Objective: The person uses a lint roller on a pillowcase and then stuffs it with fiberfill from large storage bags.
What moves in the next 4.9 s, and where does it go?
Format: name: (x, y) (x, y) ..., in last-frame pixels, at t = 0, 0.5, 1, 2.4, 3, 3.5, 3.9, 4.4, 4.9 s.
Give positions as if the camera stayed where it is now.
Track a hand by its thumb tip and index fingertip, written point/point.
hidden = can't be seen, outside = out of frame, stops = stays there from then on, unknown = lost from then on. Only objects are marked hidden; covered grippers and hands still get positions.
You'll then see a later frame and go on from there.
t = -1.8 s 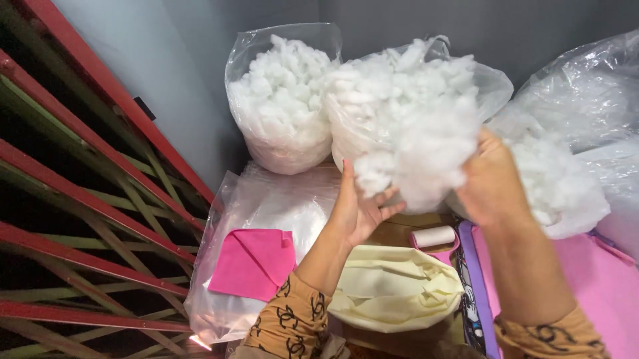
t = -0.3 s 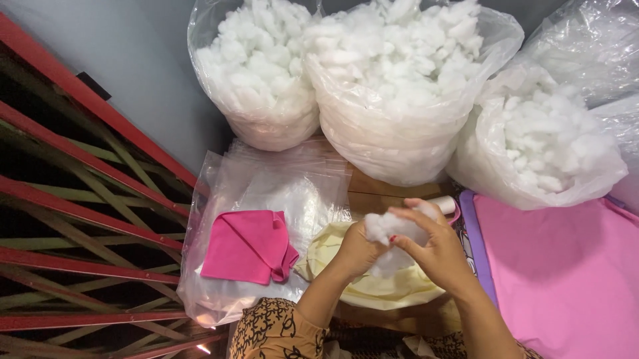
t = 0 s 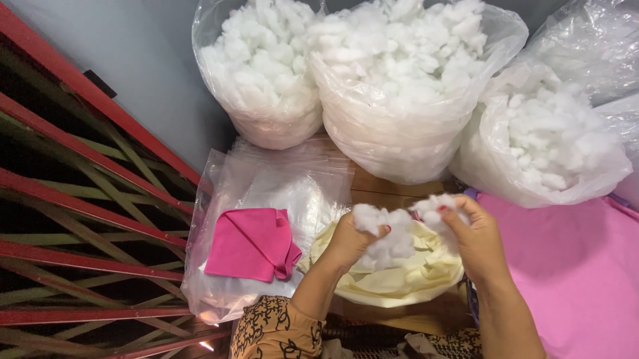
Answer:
handful of white fiberfill: (391, 231) (379, 229) (373, 225) (343, 219) (373, 234) (378, 240) (376, 229) (379, 241) (382, 241)
left hand: (389, 230)/(379, 217) (383, 223)/(373, 201) (393, 227)/(376, 187) (352, 235)/(348, 221) (355, 247)/(359, 220) (360, 249)/(365, 226) (364, 238)/(358, 217) (357, 248)/(367, 227) (354, 235)/(357, 213)
right hand: (440, 212)/(442, 211) (389, 233)/(407, 229) (391, 232)/(405, 226) (438, 238)/(438, 232) (411, 246)/(412, 232) (398, 251)/(391, 238) (425, 245)/(433, 229) (379, 264)/(376, 219) (427, 233)/(426, 226)

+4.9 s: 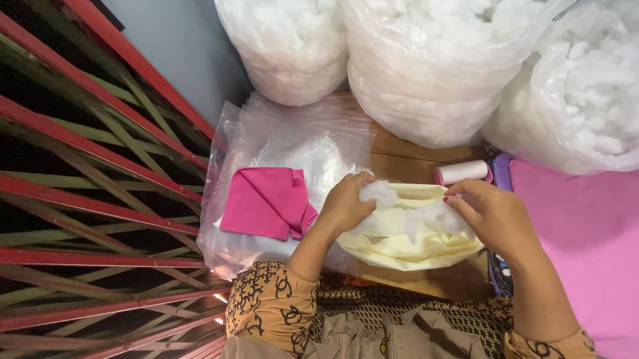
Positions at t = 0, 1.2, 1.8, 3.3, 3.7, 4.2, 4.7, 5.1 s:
handful of white fiberfill: (401, 211) (404, 197) (401, 205) (403, 206) (395, 213) (396, 216) (382, 205) (389, 210)
left hand: (372, 204)/(375, 182) (360, 186)/(367, 157) (389, 214)/(400, 172) (383, 202)/(385, 191) (406, 221)/(406, 194) (390, 201)/(391, 190) (361, 189)/(363, 175) (373, 193)/(373, 178)
right hand: (451, 203)/(449, 196) (476, 199)/(473, 199) (411, 224)/(412, 186) (444, 218)/(436, 187) (425, 224)/(409, 203) (416, 232)/(406, 200) (433, 229)/(426, 203) (426, 224)/(420, 214)

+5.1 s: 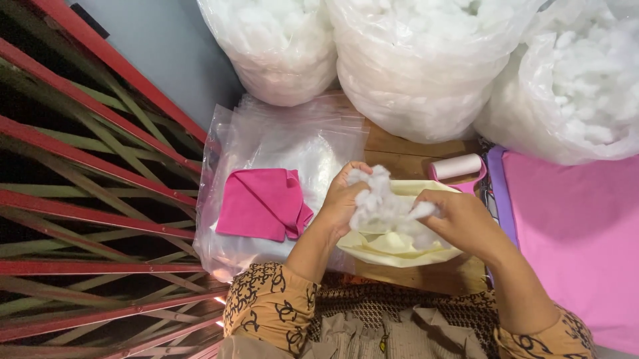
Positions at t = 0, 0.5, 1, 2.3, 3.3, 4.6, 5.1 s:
handful of white fiberfill: (385, 206) (385, 205) (411, 212) (417, 213) (410, 217) (409, 209) (416, 206)
left hand: (369, 190)/(369, 174) (372, 191)/(371, 175) (361, 200)/(370, 182) (377, 208)/(387, 161) (379, 214)/(386, 159) (385, 205)/(387, 173) (386, 188)/(389, 174)
right hand: (423, 219)/(416, 209) (408, 220)/(406, 208) (463, 221)/(447, 202) (427, 217)/(431, 206) (420, 215)/(417, 205) (411, 215)/(409, 189) (426, 218)/(425, 207)

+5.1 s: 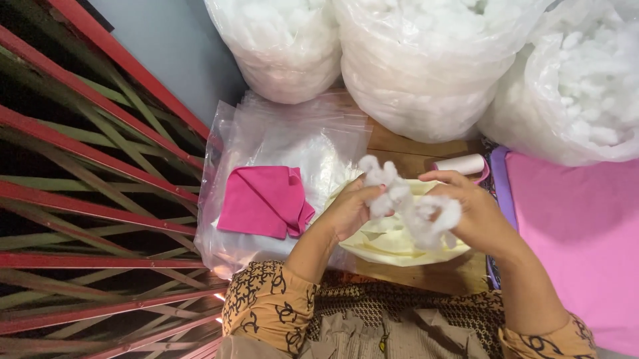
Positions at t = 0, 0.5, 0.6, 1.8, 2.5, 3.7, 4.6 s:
handful of white fiberfill: (414, 205) (445, 207) (430, 209) (443, 211) (448, 217) (431, 212) (414, 202)
left hand: (384, 187)/(388, 173) (381, 192)/(384, 175) (385, 194)/(392, 185) (370, 184)/(369, 179) (359, 190)/(358, 185) (367, 213)/(375, 196) (415, 221)/(406, 166)
right hand: (424, 217)/(423, 206) (454, 211)/(451, 198) (435, 212)/(428, 187) (462, 212)/(451, 205) (462, 215)/(450, 203) (443, 205)/(434, 188) (431, 190)/(417, 179)

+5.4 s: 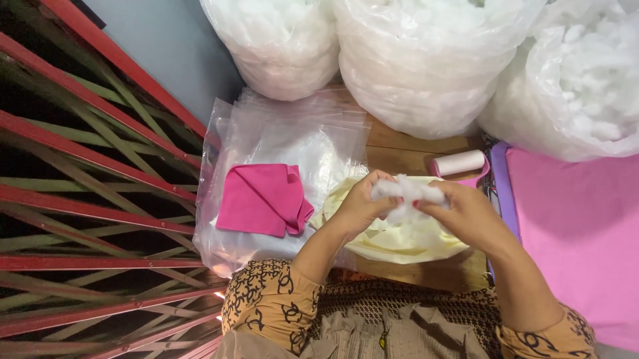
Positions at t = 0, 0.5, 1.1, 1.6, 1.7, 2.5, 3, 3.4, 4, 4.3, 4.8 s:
handful of white fiberfill: (407, 199) (408, 199) (412, 214) (433, 202) (421, 203) (412, 199) (414, 197) (426, 201) (404, 212) (401, 215) (432, 216)
left hand: (399, 202)/(396, 185) (392, 208)/(393, 179) (399, 225)/(404, 177) (385, 200)/(389, 169) (383, 203)/(391, 170) (394, 193)/(392, 179) (396, 199)/(395, 187) (376, 187)/(374, 179) (368, 221)/(379, 217) (376, 222)/(375, 206) (417, 220)/(418, 199)
right hand: (423, 211)/(425, 199) (425, 218)/(422, 189) (416, 223)/(419, 214) (451, 197)/(458, 179) (429, 209)/(431, 180) (422, 209)/(420, 194) (417, 210)/(418, 194) (469, 202)/(464, 199) (424, 219)/(419, 200) (430, 221)/(416, 200) (441, 200)/(428, 181)

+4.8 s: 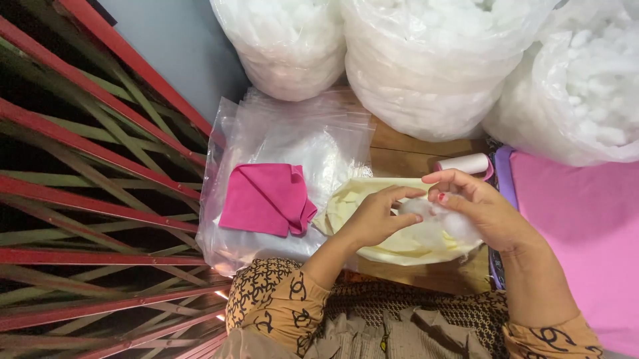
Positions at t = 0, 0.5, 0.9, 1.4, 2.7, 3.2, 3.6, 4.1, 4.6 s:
handful of white fiberfill: (431, 215) (428, 209) (425, 207) (415, 200) (406, 214) (402, 215) (416, 208) (400, 198) (407, 200)
left hand: (416, 220)/(417, 199) (377, 199)/(382, 194) (400, 212)/(402, 192) (400, 194)/(400, 183) (347, 180)/(356, 167) (374, 233)/(375, 222) (410, 207)/(416, 193) (400, 196)/(392, 190) (392, 200)/(391, 184)
right hand: (440, 200)/(427, 181) (473, 195)/(458, 158) (422, 200)/(423, 167) (435, 193)/(438, 173) (486, 189)/(483, 176) (426, 213)/(425, 209) (433, 205)/(433, 206) (412, 213)/(414, 181) (427, 209)/(423, 184)

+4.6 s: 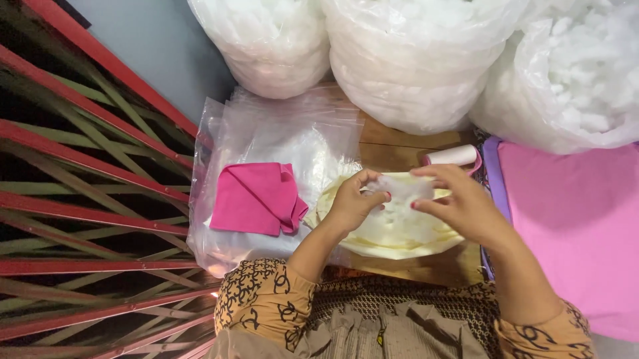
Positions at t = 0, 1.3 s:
handful of white fiberfill: (401, 196) (395, 214)
left hand: (386, 196)/(386, 180) (381, 229)/(379, 200)
right hand: (421, 204)/(416, 180) (402, 230)/(405, 200)

